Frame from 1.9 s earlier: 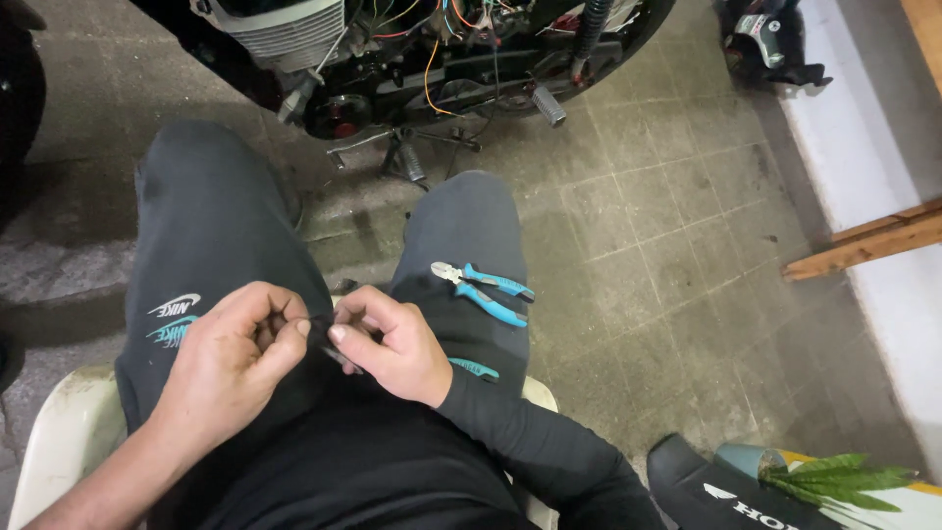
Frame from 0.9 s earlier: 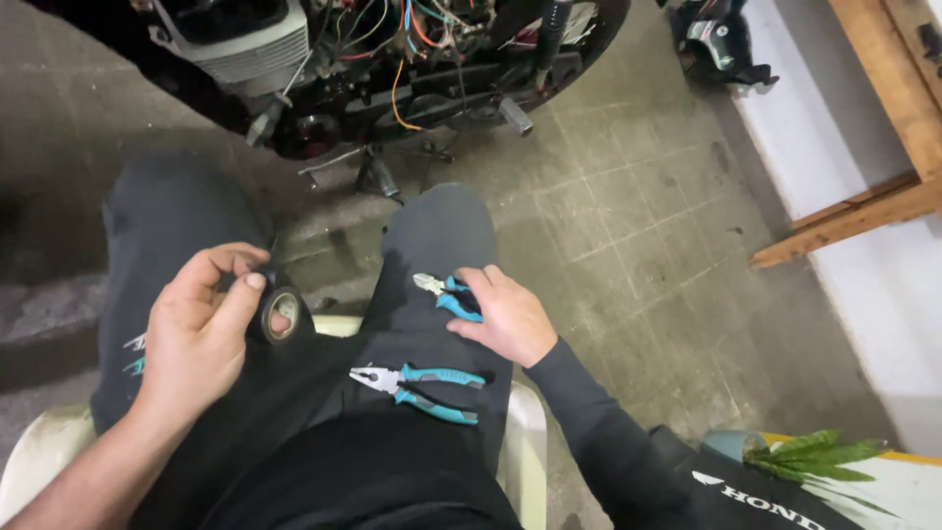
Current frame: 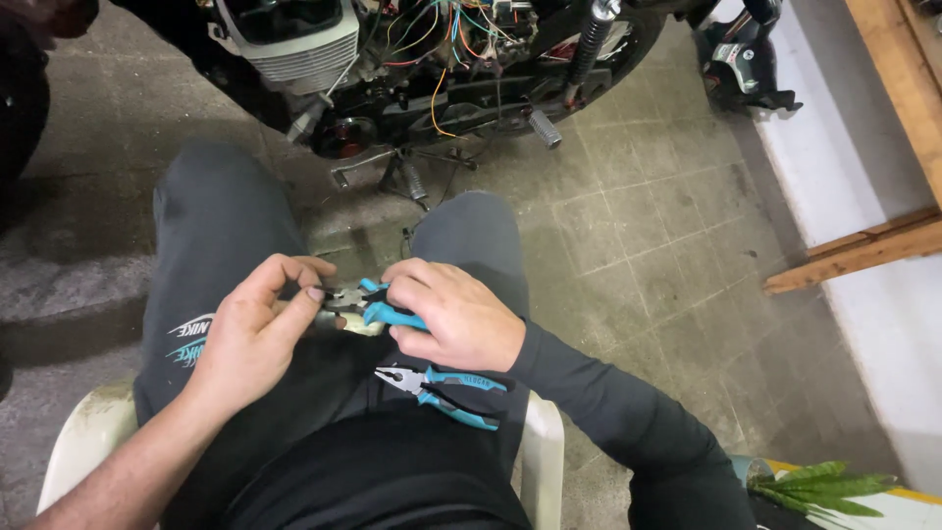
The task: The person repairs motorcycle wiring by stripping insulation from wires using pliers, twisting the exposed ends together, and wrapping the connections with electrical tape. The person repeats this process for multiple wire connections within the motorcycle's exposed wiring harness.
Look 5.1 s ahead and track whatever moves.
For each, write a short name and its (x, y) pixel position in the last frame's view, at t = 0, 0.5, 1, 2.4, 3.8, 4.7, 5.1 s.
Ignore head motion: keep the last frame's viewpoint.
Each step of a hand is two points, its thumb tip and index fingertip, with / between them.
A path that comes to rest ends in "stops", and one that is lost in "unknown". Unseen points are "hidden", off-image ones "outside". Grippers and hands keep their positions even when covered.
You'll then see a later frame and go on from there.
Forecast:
blue-handled diagonal cutters: (374, 305) (373, 306) (460, 329) (468, 306) hidden hidden hidden
strip of black electrical tape: hidden hidden hidden (520, 48) hidden outside hidden
spliced yellow and green wires: (414, 38) (414, 38) (414, 38) (407, 20) outside stops
left hand: (314, 293)/(312, 293) (318, 301)/(314, 298) (284, 381)/(284, 345) (385, 38)/(379, 25) (422, 13)/(414, 5) (423, 5)/(402, 5) (422, 11)/(403, 6)
right hand: (399, 336)/(399, 307) (388, 329)/(395, 293) (462, 354)/(485, 334) (528, 45)/(527, 36) outside outside outside

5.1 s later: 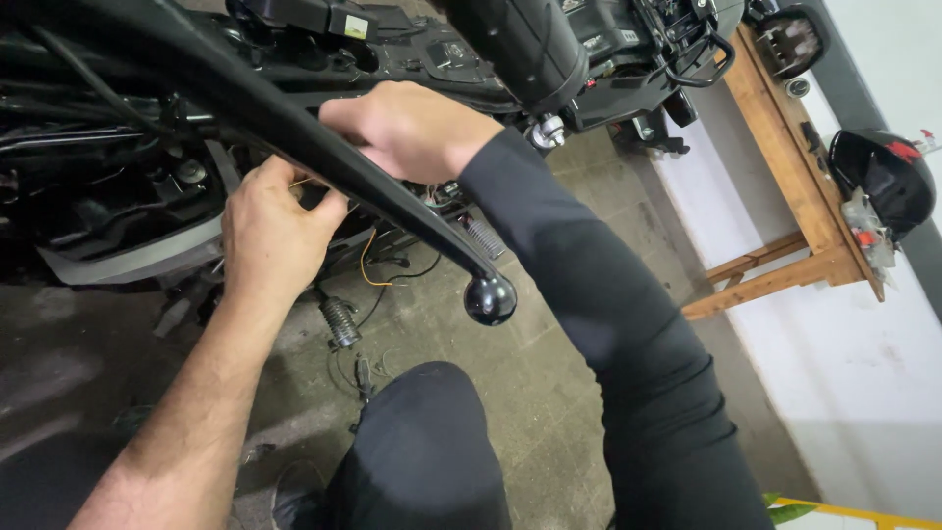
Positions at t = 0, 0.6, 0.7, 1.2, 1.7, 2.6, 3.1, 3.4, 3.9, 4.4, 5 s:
strip of black electrical tape: hidden hidden hidden (356, 152) (344, 158) (327, 164) hidden hidden hidden hidden hidden
spliced yellow and green wires: (305, 183) (296, 182) (296, 182) (298, 185) (329, 218) (324, 167) (331, 224) (329, 224) (325, 224) (318, 227) (327, 216)
left hand: (346, 183)/(318, 169) (337, 171)/(315, 169) (337, 169)/(315, 166) (335, 167)/(310, 170) (320, 180)/(301, 190) (306, 172)/(312, 170) (318, 179)/(296, 187) (322, 185)/(312, 188) (310, 177)/(301, 184) (305, 174)/(306, 203) (327, 186)/(305, 171)
right hand: (340, 161)/(343, 139) (324, 163)/(325, 139) (325, 164)/(326, 140) (354, 175)/(337, 142) (353, 170)/(363, 143) (347, 171)/(343, 152) (348, 180)/(345, 166) (348, 181)/(343, 168) (353, 191)/(343, 169) (338, 170)/(334, 147) (346, 181)/(344, 161)

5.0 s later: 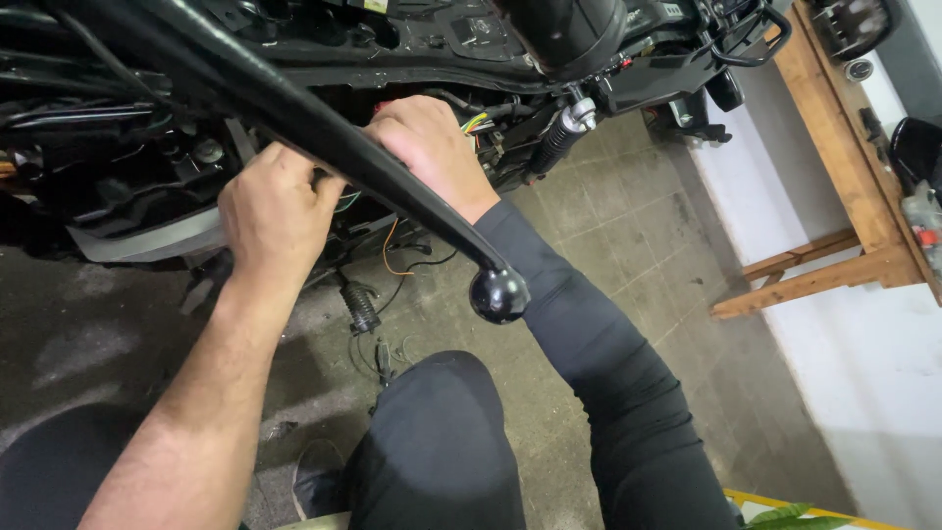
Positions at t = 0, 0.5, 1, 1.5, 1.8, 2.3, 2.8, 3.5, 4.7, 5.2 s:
blue-handled diagonal cutters: hidden hidden hidden hidden hidden hidden hidden hidden outside (515, 476)
spliced yellow and green wires: (346, 197) (350, 197) (353, 198) (348, 197) (360, 184) (361, 179) (362, 178) (354, 180) (359, 176) (364, 174)
left hand: (347, 166)/(325, 150) (352, 148)/(327, 152) (338, 148)/(304, 151) (346, 154)/(334, 150) (346, 156)/(340, 156) (342, 160)/(339, 169) (348, 164)/(340, 168) (339, 156)/(326, 160) (352, 205)/(341, 178) (359, 194)/(351, 186)
right hand: (366, 162)/(365, 141) (354, 159)/(377, 139) (367, 158)/(370, 129) (367, 155)/(369, 131) (373, 150)/(371, 120) (366, 156)/(360, 123) (363, 163)/(366, 144) (350, 152)/(358, 121) outside (533, 497)/(489, 474)

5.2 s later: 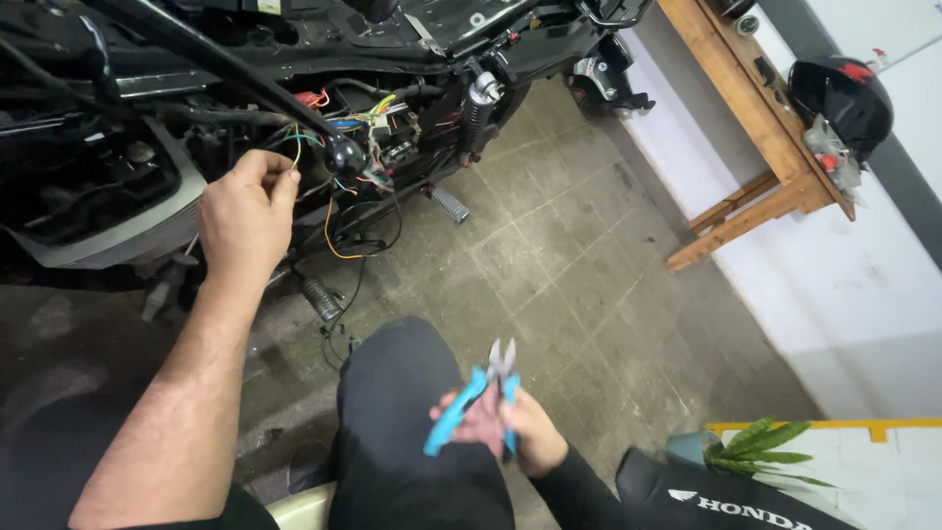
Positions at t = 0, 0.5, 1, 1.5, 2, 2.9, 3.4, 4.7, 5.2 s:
blue-handled diagonal cutters: (483, 395) (357, 201) (333, 189) (325, 172) (324, 175) (323, 178) (324, 167) stops
spliced yellow and green wires: (296, 155) (291, 144) (299, 125) (291, 130) (288, 134) (290, 133) (289, 134) (285, 131) (281, 128)
left hand: (295, 172)/(287, 168) (276, 156)/(277, 155) (282, 142)/(275, 136) (296, 149)/(280, 142) (284, 150)/(281, 149) (313, 158)/(274, 175) (318, 150)/(283, 171) (313, 153)/(274, 163) (311, 146)/(286, 158)
right hand: (499, 407)/(461, 401) (374, 211)/(358, 197) (332, 201)/(331, 198) (334, 209)/(336, 197) (326, 200)/(347, 195) (327, 197)/(329, 201) (325, 202)/(330, 204) (325, 208)/(329, 201) (313, 195)/(319, 199)

